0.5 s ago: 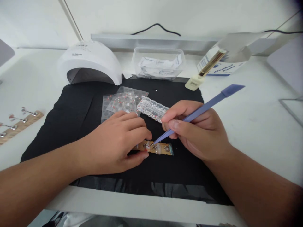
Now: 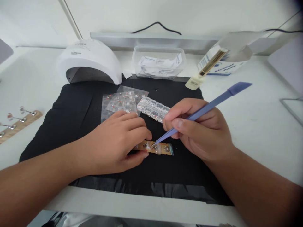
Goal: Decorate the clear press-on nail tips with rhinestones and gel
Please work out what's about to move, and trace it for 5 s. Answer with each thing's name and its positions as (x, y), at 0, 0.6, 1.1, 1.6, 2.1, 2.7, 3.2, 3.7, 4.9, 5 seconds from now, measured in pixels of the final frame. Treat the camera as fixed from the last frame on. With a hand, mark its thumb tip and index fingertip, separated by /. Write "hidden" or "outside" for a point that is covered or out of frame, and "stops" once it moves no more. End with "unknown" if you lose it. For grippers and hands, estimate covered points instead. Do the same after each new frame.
purple rhinestone picker tool: (202, 112) (201, 112) (200, 111) (199, 111) (208, 102) (218, 93) (216, 93) (221, 94) (181, 143) (182, 143)
clear press-on nail tip: (149, 147) (149, 147) (149, 147) (149, 147) (149, 147) (149, 147) (149, 147) hidden (149, 128) (151, 128)
left hand: (145, 148)/(148, 142) (147, 148)/(148, 142) (146, 150)/(149, 141) (141, 148)/(152, 153) (142, 144)/(156, 151) (140, 145)/(156, 153) (144, 140)/(153, 144) (149, 168)/(139, 168) (149, 131)/(155, 125) (149, 132)/(158, 126)
right hand: (171, 120)/(168, 119) (169, 121)/(166, 120) (168, 121)/(166, 120) (165, 121)/(163, 122) (177, 108)/(177, 109) (191, 89)/(193, 92) (191, 93)/(195, 92) (195, 92)/(196, 91) (157, 133)/(154, 134) (155, 134)/(153, 136)

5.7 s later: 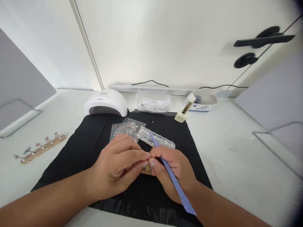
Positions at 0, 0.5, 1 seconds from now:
purple rhinestone picker tool: (169, 170) (172, 180) (174, 179)
right hand: (151, 157)/(151, 169) (153, 164)/(149, 173) (152, 161)/(153, 171)

